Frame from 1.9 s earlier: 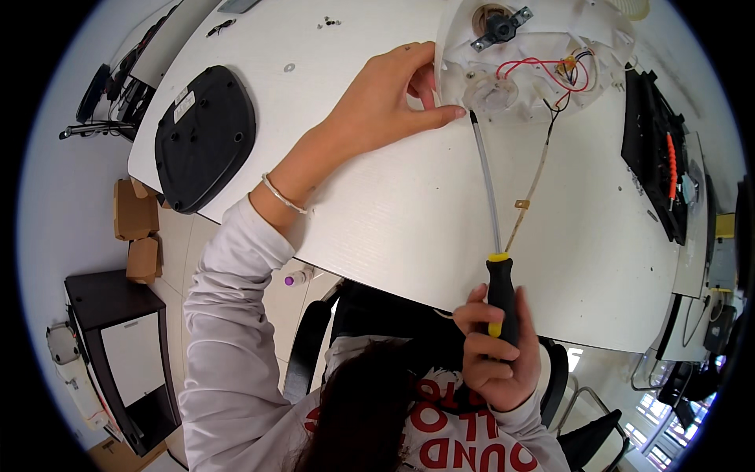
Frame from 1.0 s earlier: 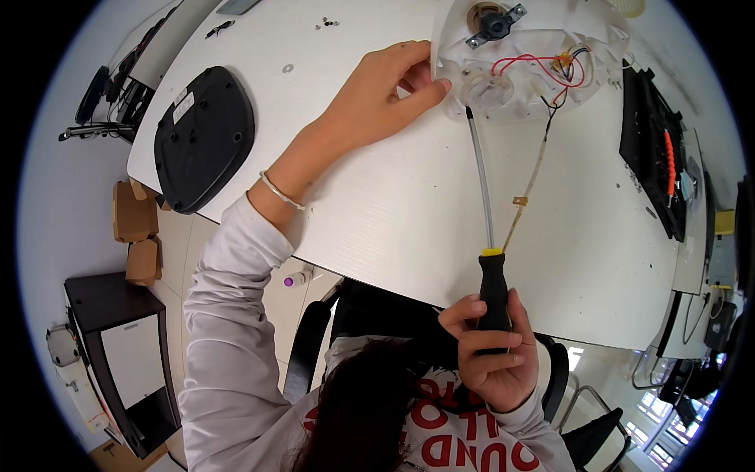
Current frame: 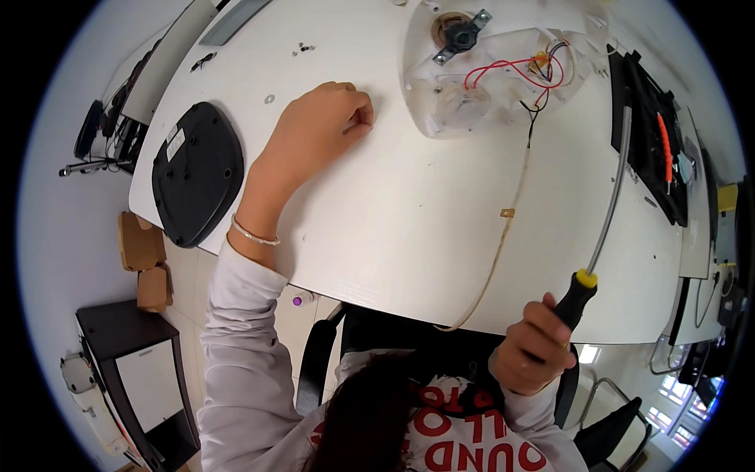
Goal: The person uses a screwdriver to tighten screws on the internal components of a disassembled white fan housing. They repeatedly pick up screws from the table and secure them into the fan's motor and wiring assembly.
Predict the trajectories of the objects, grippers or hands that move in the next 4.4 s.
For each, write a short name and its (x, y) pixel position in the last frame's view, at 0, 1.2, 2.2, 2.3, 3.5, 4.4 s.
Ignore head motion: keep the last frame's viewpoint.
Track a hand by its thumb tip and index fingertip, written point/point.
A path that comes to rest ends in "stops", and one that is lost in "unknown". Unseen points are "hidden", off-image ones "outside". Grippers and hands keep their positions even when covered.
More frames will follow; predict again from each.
black and yellow screwdriver: (603, 236) (499, 224) (552, 228) (550, 226) (544, 222) (541, 220)
small metal screw: hidden (397, 136) (486, 120) (483, 121) (475, 121) hidden
left hand: (359, 127)/(357, 121) (395, 150)/(378, 125) (436, 130)/(409, 66) (442, 134)/(416, 70) stops
right hand: (546, 293)/(563, 335) (546, 282)/(570, 254) (563, 287)/(589, 268) (562, 285)/(588, 267) (559, 277)/(584, 257) (560, 274)/(582, 255)

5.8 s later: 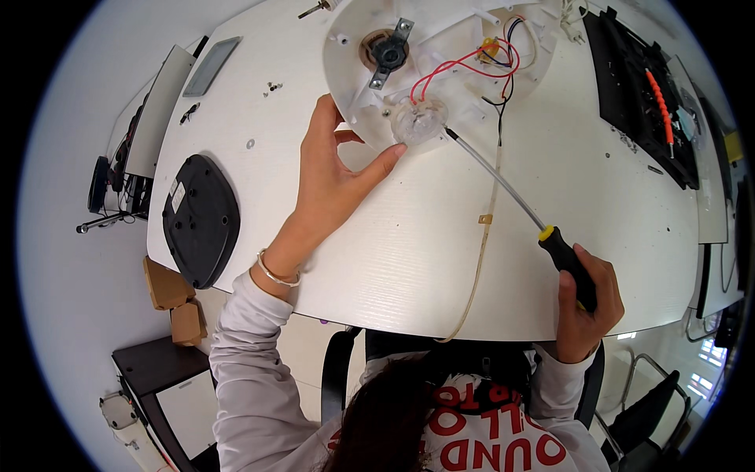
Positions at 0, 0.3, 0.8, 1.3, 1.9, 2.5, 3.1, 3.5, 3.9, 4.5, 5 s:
right hand: (561, 270)/(580, 247) (560, 270)/(577, 246) (569, 275)/(570, 251) (547, 310)/(572, 281) (562, 307)/(583, 281) (554, 299)/(572, 271) (556, 295)/(585, 263) (584, 287)/(597, 267) (569, 300)/(585, 277) (545, 308)/(576, 284) (570, 301)/(593, 275)

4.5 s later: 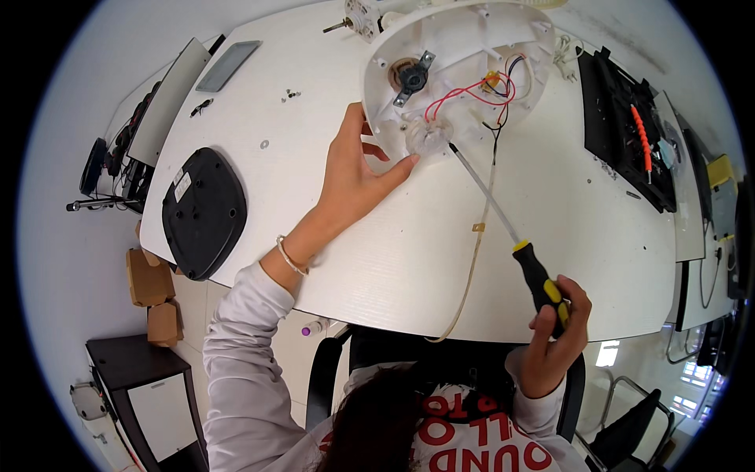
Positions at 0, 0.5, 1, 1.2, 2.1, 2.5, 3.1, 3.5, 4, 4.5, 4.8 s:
black and yellow screwdriver: (514, 235) (523, 231) (515, 238) (518, 235) (513, 235) (510, 236) (508, 238) (509, 235) (504, 238) stops
right hand: (531, 311)/(560, 289) (554, 304)/(575, 280) (536, 314)/(550, 294) (546, 309)/(560, 283) (529, 311)/(554, 295) (540, 308)/(551, 286) (536, 308)/(548, 288) (541, 300)/(550, 279) (518, 310)/(544, 295) (505, 315)/(543, 293) (509, 317)/(532, 300)

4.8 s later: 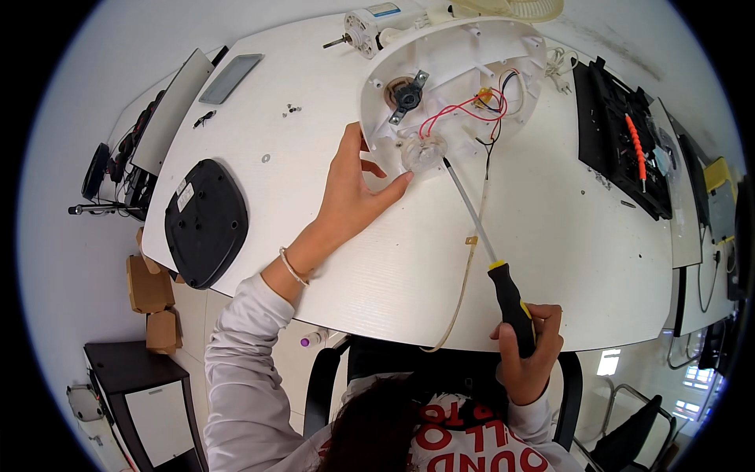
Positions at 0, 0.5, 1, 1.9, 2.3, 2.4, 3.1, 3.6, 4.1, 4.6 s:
left hand: (411, 176)/(385, 134) (410, 177)/(380, 126) (404, 179)/(379, 134) (400, 173)/(402, 174) (398, 172)/(405, 171) (400, 173)/(406, 171) (407, 182)/(407, 168) (411, 158)/(410, 148) (416, 151)/(412, 147) (414, 147)/(415, 143)
right hand: (502, 327)/(524, 310) (523, 311)/(521, 306) (511, 316)/(522, 306) (539, 315)/(536, 306) (546, 314)/(540, 305) (547, 314)/(540, 305) (550, 314)/(542, 300) stops

